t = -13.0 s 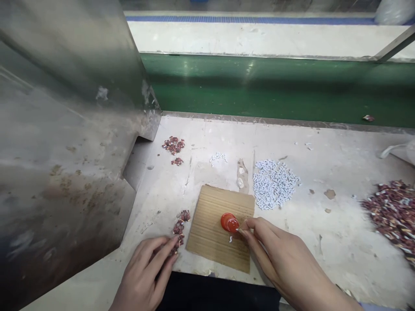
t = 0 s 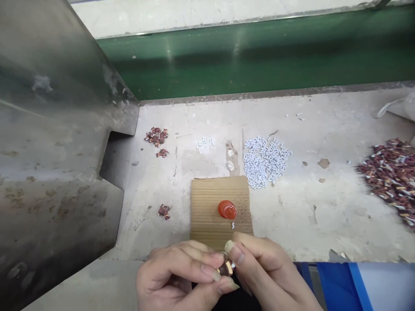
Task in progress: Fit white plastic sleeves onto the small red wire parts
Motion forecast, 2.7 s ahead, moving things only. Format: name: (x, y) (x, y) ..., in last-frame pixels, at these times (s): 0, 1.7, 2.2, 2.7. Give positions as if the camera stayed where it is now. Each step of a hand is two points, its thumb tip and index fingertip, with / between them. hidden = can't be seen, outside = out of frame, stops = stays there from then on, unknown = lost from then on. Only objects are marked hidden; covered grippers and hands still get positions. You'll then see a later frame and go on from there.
small red wire part: hidden (271, 77) (301, 50) (301, 50)
right hand: (238, 253)/(254, 289) (261, 90)/(267, 86) (290, 141)/(285, 145) (291, 165)/(283, 169)

